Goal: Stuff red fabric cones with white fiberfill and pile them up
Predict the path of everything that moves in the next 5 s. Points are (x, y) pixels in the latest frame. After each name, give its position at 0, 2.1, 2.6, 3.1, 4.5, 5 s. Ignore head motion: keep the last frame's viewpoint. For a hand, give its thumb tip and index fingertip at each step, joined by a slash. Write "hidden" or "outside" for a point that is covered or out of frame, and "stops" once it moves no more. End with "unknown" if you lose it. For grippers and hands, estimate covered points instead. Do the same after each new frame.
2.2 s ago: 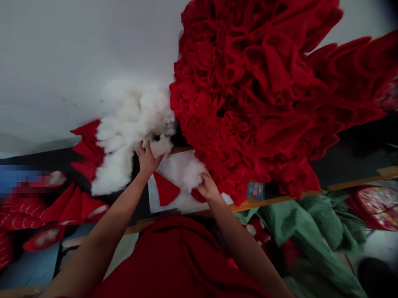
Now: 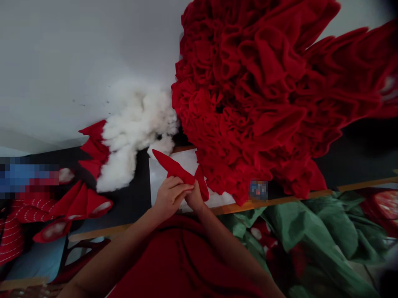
red fabric cone: (175, 169) (172, 189) (165, 196) (162, 186) (166, 180) (167, 180)
left hand: (186, 189)/(189, 185) (176, 176)/(175, 161) (166, 173)/(165, 162) (154, 163)/(157, 165) (160, 169)/(164, 167) (159, 167)/(164, 167)

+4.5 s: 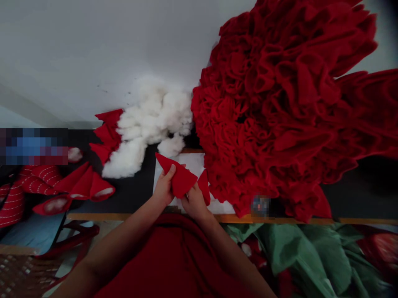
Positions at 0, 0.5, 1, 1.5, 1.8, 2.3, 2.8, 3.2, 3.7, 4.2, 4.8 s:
red fabric cone: (179, 176) (180, 176) (179, 173) (190, 177) (185, 172) (185, 175) (177, 174) (182, 179) (180, 178) (173, 171) (179, 174)
left hand: (174, 164)/(176, 163) (173, 163)/(176, 164) (172, 161)/(186, 164) (186, 171)/(186, 167) (178, 165)/(186, 164) (172, 164)/(182, 163) (173, 169)/(176, 168) (179, 172)/(182, 170) (170, 163)/(178, 165) (162, 158)/(174, 160) (168, 161)/(184, 163)
right hand: (178, 190)/(175, 176) (187, 186)/(185, 175) (183, 188)/(177, 174) (187, 178)/(185, 175) (186, 184)/(183, 172) (185, 185)/(184, 172) (191, 189)/(186, 184) (191, 187)/(194, 170) (198, 183)/(200, 175) (196, 192)/(188, 189) (197, 183)/(195, 178)

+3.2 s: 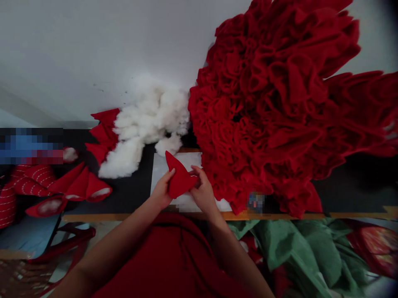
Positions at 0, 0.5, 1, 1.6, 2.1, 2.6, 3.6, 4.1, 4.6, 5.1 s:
red fabric cone: (180, 177) (178, 176) (171, 169) (177, 172) (179, 173) (175, 176) stops
left hand: (177, 170)/(180, 168) (168, 161)/(176, 163) (160, 157)/(172, 158) (166, 159)/(182, 161) (166, 160)/(184, 161) (169, 164)/(187, 166) (167, 163)/(177, 163) (172, 167)/(179, 166) (172, 166)/(182, 169) (168, 164)/(179, 165)
right hand: (189, 184)/(192, 167) (196, 181)/(197, 172) (193, 189)/(186, 187) (194, 180)/(193, 175) (185, 189)/(186, 172) (175, 193)/(166, 179) (173, 193)/(166, 173) unknown

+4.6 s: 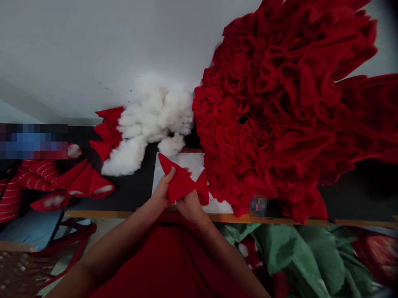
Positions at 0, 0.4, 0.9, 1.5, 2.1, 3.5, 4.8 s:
red fabric cone: (178, 180) (178, 179) (178, 180) (178, 180) (178, 175) (187, 180) (222, 190)
left hand: (174, 167)/(184, 169) (171, 164)/(182, 166) (175, 169)/(183, 169) (176, 173)/(182, 164) (174, 170)/(182, 164) (186, 173)/(193, 172) (223, 182)/(216, 175)
right hand: (175, 189)/(172, 170) (181, 194)/(177, 177) unknown

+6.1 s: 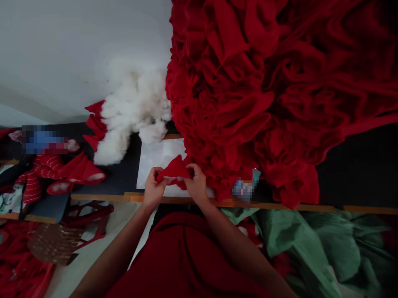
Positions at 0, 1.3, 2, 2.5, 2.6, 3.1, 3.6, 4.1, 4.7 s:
red fabric cone: (175, 170) (180, 174) (182, 177) (184, 175) (188, 173) (173, 172) (173, 172) (177, 177) (175, 172)
wad of white fiberfill: (174, 180) (181, 189) (183, 189) (184, 188) (188, 187) (179, 182) hidden hidden hidden
left hand: (168, 179)/(164, 173) (174, 180)/(175, 173) (172, 181)/(175, 170) (177, 184)/(179, 172) (180, 186)/(180, 169) (164, 158)/(176, 159) (171, 162)/(172, 157) (160, 160)/(175, 159) (164, 160)/(171, 158)
right hand: (185, 174)/(185, 169) (188, 178)/(183, 171) (187, 180)/(184, 172) (195, 178)/(191, 169) (195, 177)/(192, 167) (191, 182)/(187, 176) (180, 187)/(171, 176) unknown

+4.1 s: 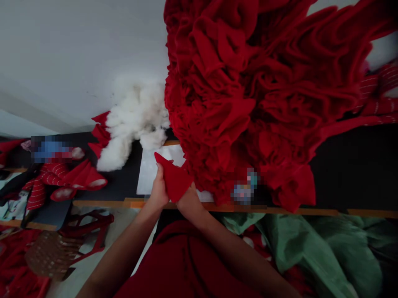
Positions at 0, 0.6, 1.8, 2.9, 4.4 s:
left hand: (158, 162)/(172, 162) (162, 162)/(169, 162) (170, 166)/(172, 163) (162, 173)/(166, 168) (165, 178)/(164, 162)

